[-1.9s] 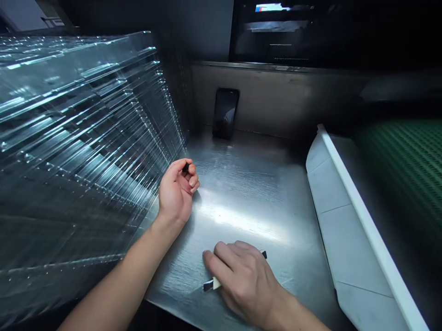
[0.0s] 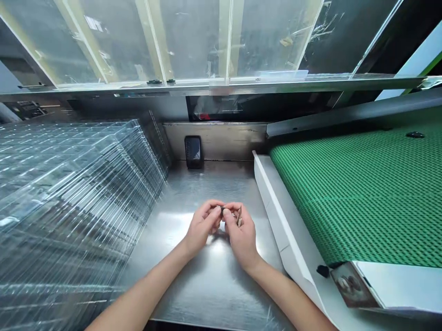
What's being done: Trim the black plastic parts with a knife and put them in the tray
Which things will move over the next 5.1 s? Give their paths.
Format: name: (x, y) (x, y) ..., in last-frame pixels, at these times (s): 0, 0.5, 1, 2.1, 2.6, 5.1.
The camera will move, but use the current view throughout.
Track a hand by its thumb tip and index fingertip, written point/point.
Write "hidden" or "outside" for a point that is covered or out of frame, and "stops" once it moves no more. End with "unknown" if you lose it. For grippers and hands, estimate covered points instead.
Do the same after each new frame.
craft knife with cream handle: (238, 218) (238, 216) (239, 216) (219, 209) (218, 209) hidden
small black plastic part: (222, 211) (220, 208) (219, 212) (213, 202) (215, 202) hidden
left hand: (222, 207)/(225, 207) (219, 204)/(222, 205) (218, 204)/(219, 207) (213, 201)/(214, 198) (216, 203)/(216, 198) (196, 254)/(202, 240)
right hand: (226, 208)/(224, 210) (223, 208)/(225, 203) (223, 209)/(227, 203) (221, 210)/(218, 218) (221, 210)/(217, 218) unknown

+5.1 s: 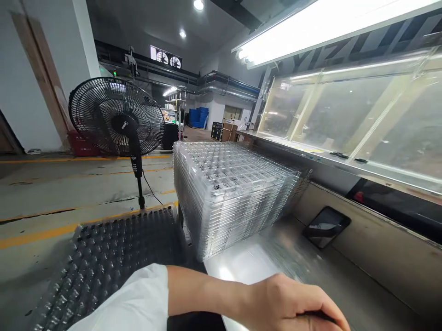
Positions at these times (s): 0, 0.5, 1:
left hand: outside (223, 164)/(222, 174) (242, 208)/(245, 210)

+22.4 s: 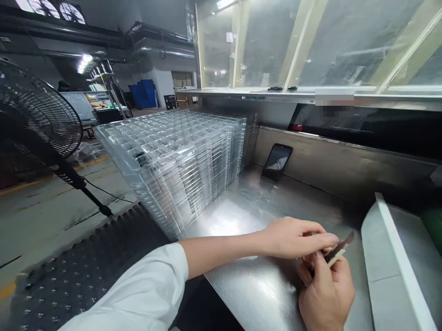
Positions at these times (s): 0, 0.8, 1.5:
craft knife with cream handle: (336, 255) (329, 257) (343, 262)
small black plastic part: (325, 250) (305, 241) (310, 250)

